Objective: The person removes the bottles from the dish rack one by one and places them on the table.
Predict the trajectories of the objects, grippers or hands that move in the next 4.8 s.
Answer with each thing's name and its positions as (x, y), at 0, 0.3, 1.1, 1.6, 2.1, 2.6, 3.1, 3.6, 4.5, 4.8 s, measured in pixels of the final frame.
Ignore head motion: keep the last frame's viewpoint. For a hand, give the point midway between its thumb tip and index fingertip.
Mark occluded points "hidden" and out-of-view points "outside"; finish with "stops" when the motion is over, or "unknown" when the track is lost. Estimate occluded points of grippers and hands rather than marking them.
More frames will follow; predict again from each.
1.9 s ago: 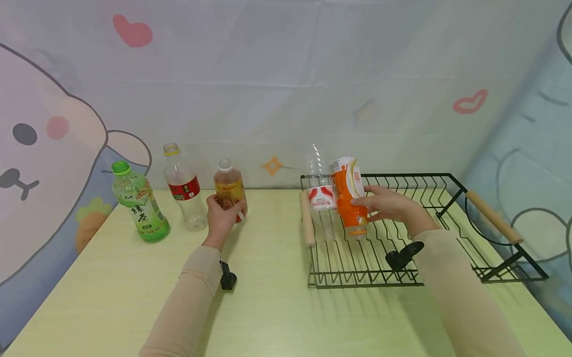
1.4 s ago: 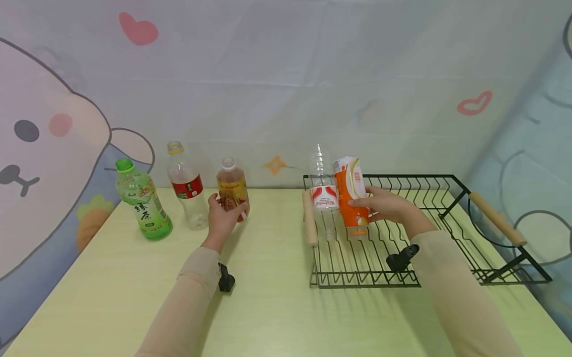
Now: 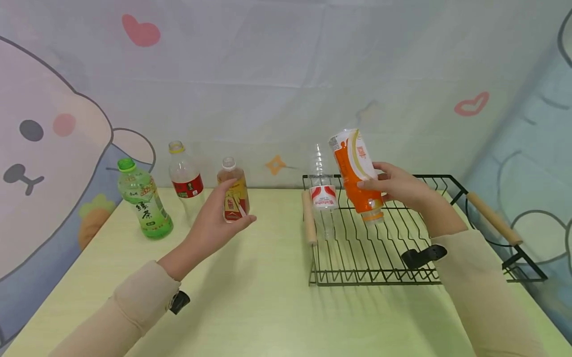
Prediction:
orange and white labeled bottle: (357, 176) (349, 179) (320, 217) (311, 244) (312, 263) (307, 267) (308, 265) (305, 250) (279, 200) (272, 195)
left hand: (246, 196) (251, 195) (272, 214) (287, 231) (293, 253) (293, 257) (293, 252) (290, 239) (274, 205) (270, 200)
right hand: (354, 174) (348, 179) (322, 214) (312, 234) (306, 248) (302, 253) (301, 250) (306, 226) (334, 173) (335, 174)

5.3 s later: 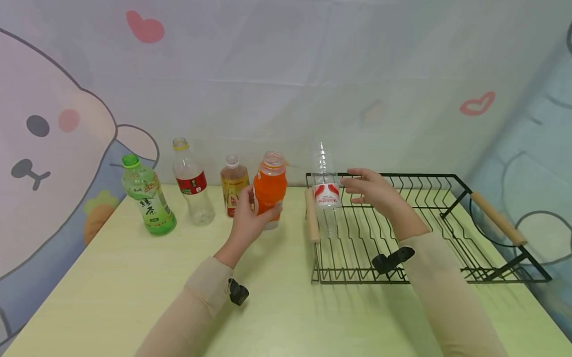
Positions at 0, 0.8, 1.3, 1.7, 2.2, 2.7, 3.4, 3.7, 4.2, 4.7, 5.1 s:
clear water bottle with red and white label: (326, 191) (326, 191) (326, 191) (327, 191) (328, 189) (338, 172) (339, 187) (327, 209) (320, 233) (315, 260) (307, 276)
left hand: (269, 195) (268, 196) (268, 199) (268, 199) (266, 200) (254, 203) (255, 202) (269, 215) (285, 232) (294, 254) (297, 266)
right hand: (339, 175) (330, 183) (327, 188) (326, 189) (328, 186) (339, 172) (338, 184) (329, 203) (324, 226) (314, 248) (308, 261)

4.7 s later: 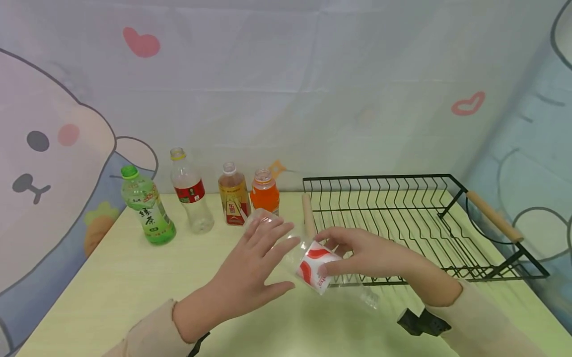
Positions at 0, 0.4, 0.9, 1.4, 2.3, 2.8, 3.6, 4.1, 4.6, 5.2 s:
clear water bottle with red and white label: (313, 262) (305, 279) (304, 281) (297, 265) (261, 233) (226, 212) (190, 210) (187, 216) stops
left hand: (293, 258) (297, 269) (296, 273) (289, 259) (256, 233) (225, 215) (194, 213) (192, 217) stops
right hand: (313, 251) (307, 265) (305, 267) (309, 248) (352, 220) (367, 225) (383, 248) (381, 258) (379, 266) (379, 268)

